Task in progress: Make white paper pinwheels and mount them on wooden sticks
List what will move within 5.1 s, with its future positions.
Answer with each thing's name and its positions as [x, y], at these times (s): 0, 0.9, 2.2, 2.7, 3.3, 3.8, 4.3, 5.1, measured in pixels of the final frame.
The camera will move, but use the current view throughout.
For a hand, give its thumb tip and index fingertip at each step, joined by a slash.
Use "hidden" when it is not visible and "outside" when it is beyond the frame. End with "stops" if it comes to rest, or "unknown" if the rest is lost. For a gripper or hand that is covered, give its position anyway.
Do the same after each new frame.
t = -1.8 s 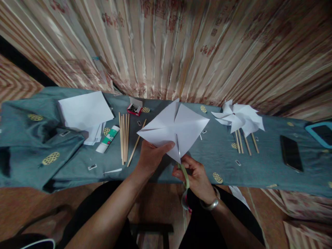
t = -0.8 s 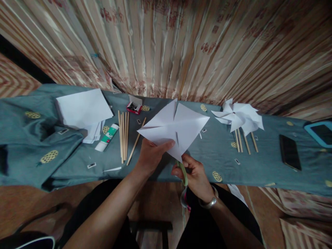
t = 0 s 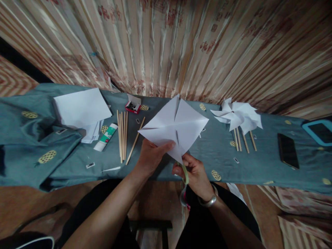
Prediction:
white paper square with diagonal slits: [174, 124] [174, 125] [151, 117] [180, 151] [178, 134] [159, 118] [166, 122] [165, 123]
green-handled scissors: [183, 163] [182, 163] [203, 157] [212, 145] [209, 140] [184, 169] [185, 168] [183, 167]
left hand: [176, 143]/[171, 138] [176, 143]/[172, 138] [157, 135]/[152, 127] [179, 159]/[176, 152] [184, 146]/[180, 138] [164, 133]/[158, 127] [169, 138]/[165, 130] [167, 139]/[162, 132]
right hand: [169, 169]/[172, 163] [170, 169]/[170, 166] [195, 167]/[190, 157] [197, 153]/[200, 144] [192, 146]/[196, 139] [177, 180]/[174, 172] stops

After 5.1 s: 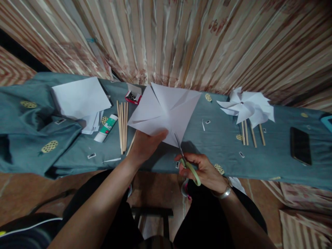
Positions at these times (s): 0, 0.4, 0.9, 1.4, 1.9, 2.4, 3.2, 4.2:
white paper square with diagonal slits: [166, 113] [165, 113] [167, 114] [166, 114] [169, 115] [170, 115] [172, 116] [176, 120]
left hand: [168, 131]/[163, 123] [167, 131]/[163, 126] [168, 132]/[164, 128] [167, 132]/[164, 127] [170, 133]/[165, 128] [171, 134]/[166, 130] [174, 135]/[169, 130] [176, 138]/[172, 133]

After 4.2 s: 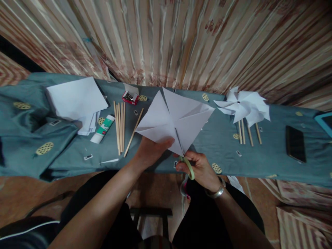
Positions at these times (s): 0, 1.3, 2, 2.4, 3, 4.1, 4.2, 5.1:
white paper square with diagonal slits: [173, 120] [174, 122] [175, 122] [174, 122] [174, 123] [168, 120] [164, 118] [176, 132]
green-handled scissors: [184, 156] [186, 157] [185, 157] [184, 157] [185, 157] [181, 159] [181, 163] [213, 138]
left hand: [173, 139]/[169, 133] [176, 140]/[171, 135] [175, 140]/[170, 136] [174, 140]/[171, 135] [175, 140]/[171, 136] [171, 136]/[166, 127] [169, 133]/[163, 121] [170, 137]/[175, 132]
right hand: [173, 166]/[176, 165] [176, 165]/[177, 168] [175, 165]/[177, 168] [175, 165]/[177, 168] [174, 166]/[177, 169] [171, 173]/[176, 168] [174, 176]/[176, 167] [213, 144]/[219, 140]

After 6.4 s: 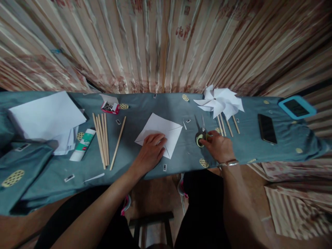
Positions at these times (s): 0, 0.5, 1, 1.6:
right hand: [202, 140]/[208, 135] [203, 133]/[206, 130] [166, 130]/[173, 116] [178, 127]/[183, 115]

